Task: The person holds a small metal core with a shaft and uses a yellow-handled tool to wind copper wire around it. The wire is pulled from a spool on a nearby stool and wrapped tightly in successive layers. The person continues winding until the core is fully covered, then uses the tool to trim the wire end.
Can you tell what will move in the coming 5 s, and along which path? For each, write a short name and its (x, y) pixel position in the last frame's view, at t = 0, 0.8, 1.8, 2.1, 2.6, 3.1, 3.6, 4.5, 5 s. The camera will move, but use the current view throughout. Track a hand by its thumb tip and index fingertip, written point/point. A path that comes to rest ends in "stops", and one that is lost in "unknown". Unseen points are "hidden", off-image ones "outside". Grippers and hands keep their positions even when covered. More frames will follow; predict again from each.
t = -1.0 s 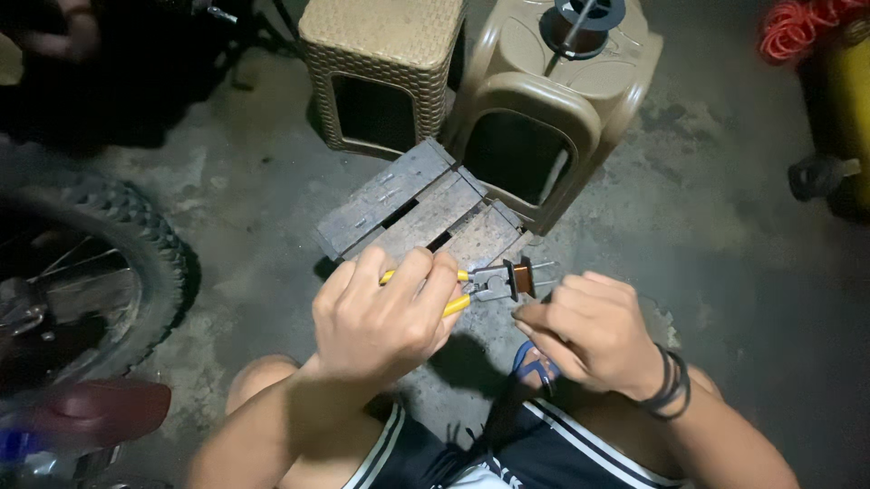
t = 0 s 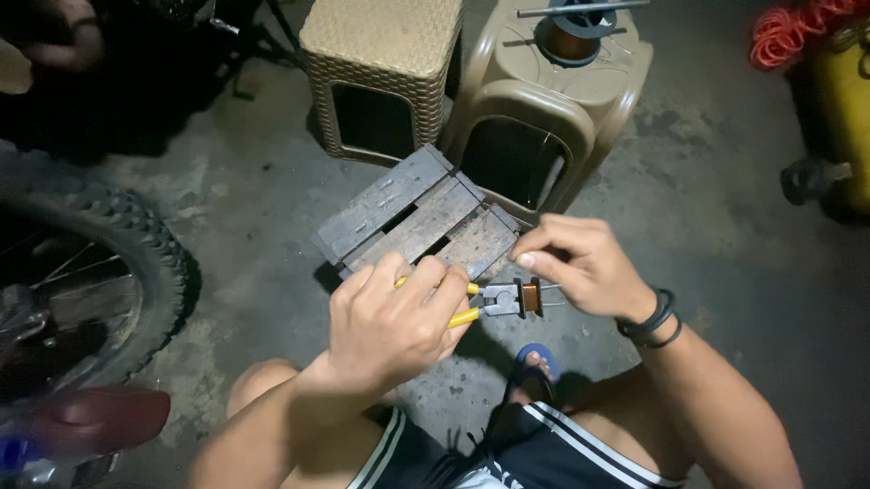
yellow-handled pliers: (487, 300) (475, 216) (486, 240) (478, 226) (476, 223) (489, 235) (494, 247) (486, 230) (495, 252)
small core wound with copper wire: (530, 297) (508, 211) (523, 240) (514, 223) (511, 219) (520, 234) (531, 246) (524, 226) (535, 249)
left hand: (465, 297)/(449, 283) (456, 210)/(440, 213) (474, 234)/(461, 224) (463, 224)/(449, 218) (460, 219)/(447, 212) (470, 229)/(458, 223) (479, 241)/(465, 232) (466, 228)/(453, 219) (475, 243)/(461, 236)
right hand: (515, 254)/(506, 258) (527, 252)/(526, 255) (522, 200)/(514, 200) (508, 234)/(510, 234) (516, 262)/(514, 261) (533, 228)/(528, 225) (532, 204)/(525, 203) (531, 259)/(530, 259) (551, 232)/(545, 236)

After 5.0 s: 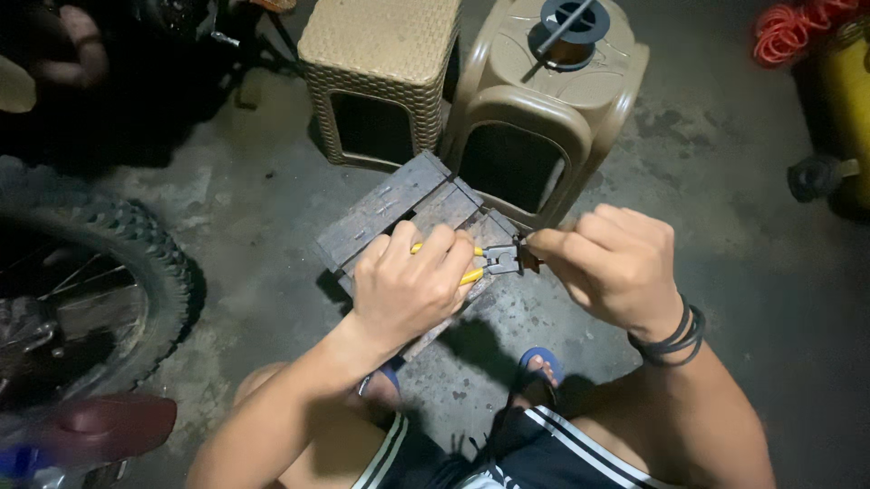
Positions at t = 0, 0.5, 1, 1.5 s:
yellow-handled pliers: (488, 261) (495, 277) (465, 236) (479, 254)
small core wound with copper wire: (527, 257) (538, 274) (506, 228) (521, 248)
left hand: (468, 252)/(453, 245) (476, 271)/(461, 260) (444, 237)/(429, 227) (453, 249)/(443, 242)
right hand: (543, 240)/(538, 244) (527, 220)/(517, 220) (504, 279)/(504, 278) (549, 250)/(540, 253)

